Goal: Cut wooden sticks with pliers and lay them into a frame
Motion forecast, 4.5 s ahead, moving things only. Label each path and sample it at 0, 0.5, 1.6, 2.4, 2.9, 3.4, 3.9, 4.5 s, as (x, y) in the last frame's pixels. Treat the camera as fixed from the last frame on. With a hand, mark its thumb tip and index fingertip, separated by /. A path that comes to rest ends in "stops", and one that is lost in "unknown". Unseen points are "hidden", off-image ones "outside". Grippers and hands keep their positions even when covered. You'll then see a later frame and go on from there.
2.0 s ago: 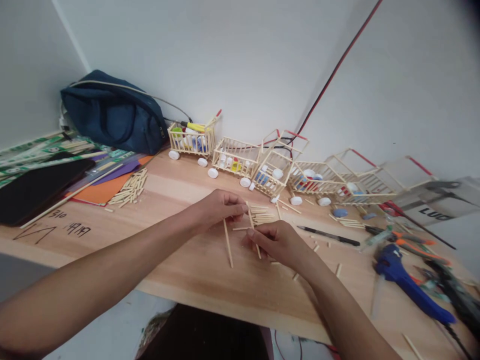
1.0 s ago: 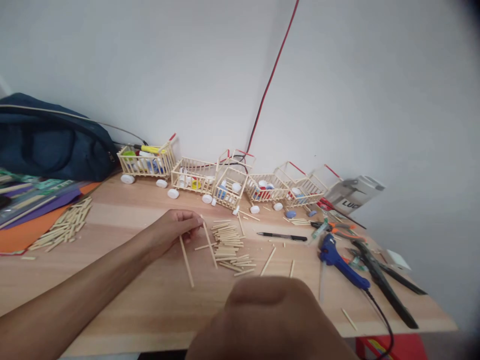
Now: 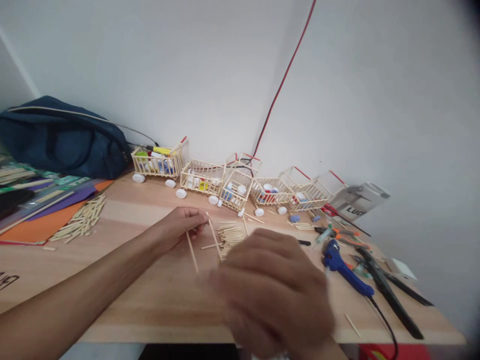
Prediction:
left hand: (212, 218)/(203, 229) (211, 216)/(202, 226) (213, 219)/(202, 228) (217, 220)/(205, 230) (215, 219)/(204, 230) (212, 218)/(210, 222) (210, 215)/(208, 220) (208, 211)/(206, 215)
right hand: (217, 297)/(213, 295) (257, 198)/(247, 210) (215, 223)/(228, 239) (213, 227)/(221, 240) (214, 229)/(220, 240) (217, 227)/(223, 240) (217, 230)/(224, 243) (216, 231)/(223, 244)

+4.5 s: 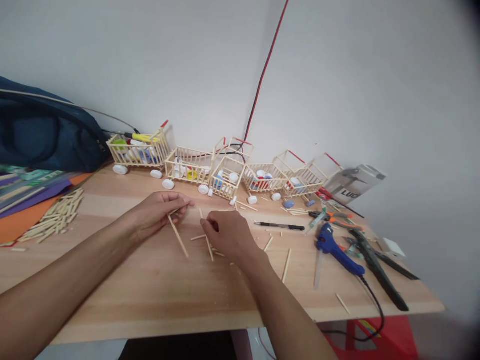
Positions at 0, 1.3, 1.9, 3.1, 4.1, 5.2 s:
wooden stick with short glued crosspiece: (179, 236) (185, 231) (179, 231) (167, 242) stops
medium wooden stick: (207, 236) (191, 253) stops
long wooden stick: hidden hidden hidden hidden (114, 306) (197, 269)
left hand: (195, 201)/(194, 205) (189, 202)/(190, 204) (186, 206)/(190, 204) outside (116, 326)/(103, 338) (176, 213)/(180, 211)
right hand: (204, 222)/(212, 234) (199, 219)/(200, 233) (221, 203)/(220, 216) (218, 207)/(225, 221) (214, 206)/(217, 219) (194, 245)/(208, 256)

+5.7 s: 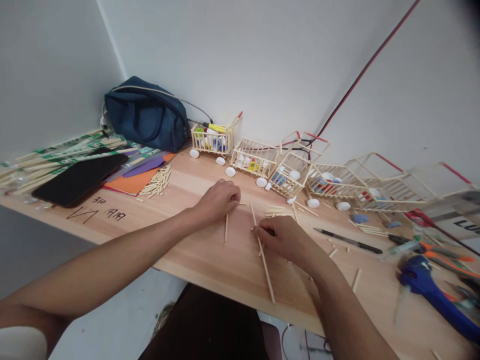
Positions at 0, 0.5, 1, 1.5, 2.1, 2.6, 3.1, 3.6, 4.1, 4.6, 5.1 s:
long wooden stick: (263, 253) (257, 252) (256, 251) (255, 251) (255, 250) (254, 249) (258, 244) (258, 220) (269, 243) (264, 240) (262, 249)
left hand: (234, 201)/(236, 205) (233, 202)/(237, 205) (233, 203)/(236, 206) (233, 203)/(236, 207) (235, 198)/(243, 200) (234, 196)/(240, 200) (234, 198)/(239, 202) (259, 211)/(262, 212) (267, 249)/(274, 252) (240, 204)/(242, 202) (243, 203)/(247, 203)
right hand: (259, 230)/(271, 242) (257, 231)/(267, 240) (254, 229)/(266, 239) (253, 228)/(264, 242) (269, 272)/(257, 276) (261, 275)/(254, 280) (260, 261)/(263, 273) (262, 251)/(263, 261) (282, 225)/(270, 232) (266, 225)/(266, 236) (262, 230)/(263, 243)

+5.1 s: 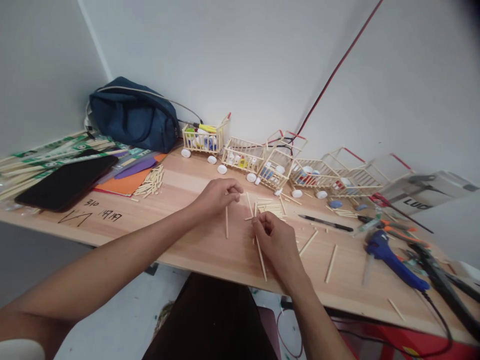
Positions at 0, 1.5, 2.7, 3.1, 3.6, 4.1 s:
wooden stick with short glued crosspiece: (227, 221) (225, 213) (225, 210) (225, 208) (218, 213) (221, 210)
long wooden stick: (257, 236) (253, 228) (253, 219) (251, 217) (249, 216) (234, 219)
left hand: (237, 197)/(241, 197) (241, 187)/(237, 190) (238, 183)/(234, 186) (237, 182)/(233, 185) (234, 187)/(233, 192) (211, 188)/(223, 186)
right hand: (255, 219)/(257, 231) (252, 230)/(250, 232) (260, 237)/(261, 246) (258, 236)/(258, 244) (260, 239)/(262, 248) (247, 244)/(248, 253)

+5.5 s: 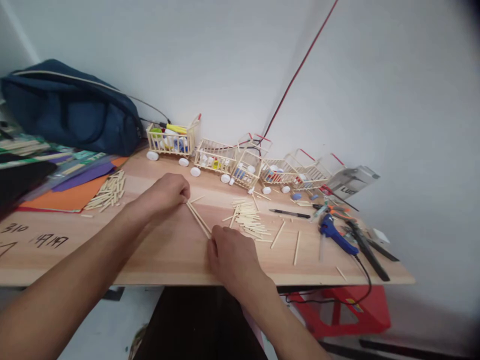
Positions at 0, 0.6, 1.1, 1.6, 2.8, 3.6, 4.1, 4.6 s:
long wooden stick: (202, 226) (205, 223) (207, 213) (231, 203) (230, 163) (239, 144) stops
left hand: (180, 200)/(184, 203) (180, 200)/(183, 204) (178, 198)/(185, 200) (200, 198)/(199, 204) (200, 188)/(205, 193) (223, 162)/(231, 160) (229, 166)/(234, 163) (231, 164)/(236, 165)
right hand: (213, 242)/(212, 244) (223, 236)/(221, 238) (236, 228)/(232, 232) (261, 209)/(260, 215) (254, 143)/(255, 147) stops

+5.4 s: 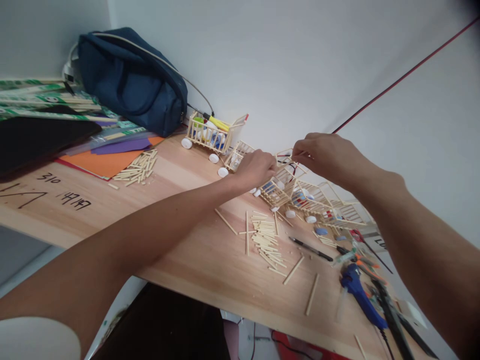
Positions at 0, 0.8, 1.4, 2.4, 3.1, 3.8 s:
right hand: (298, 156)/(297, 161) (298, 158)/(298, 163) (292, 157)/(293, 164) (299, 162)/(295, 169) (296, 162)/(294, 170) (313, 158)/(314, 163)

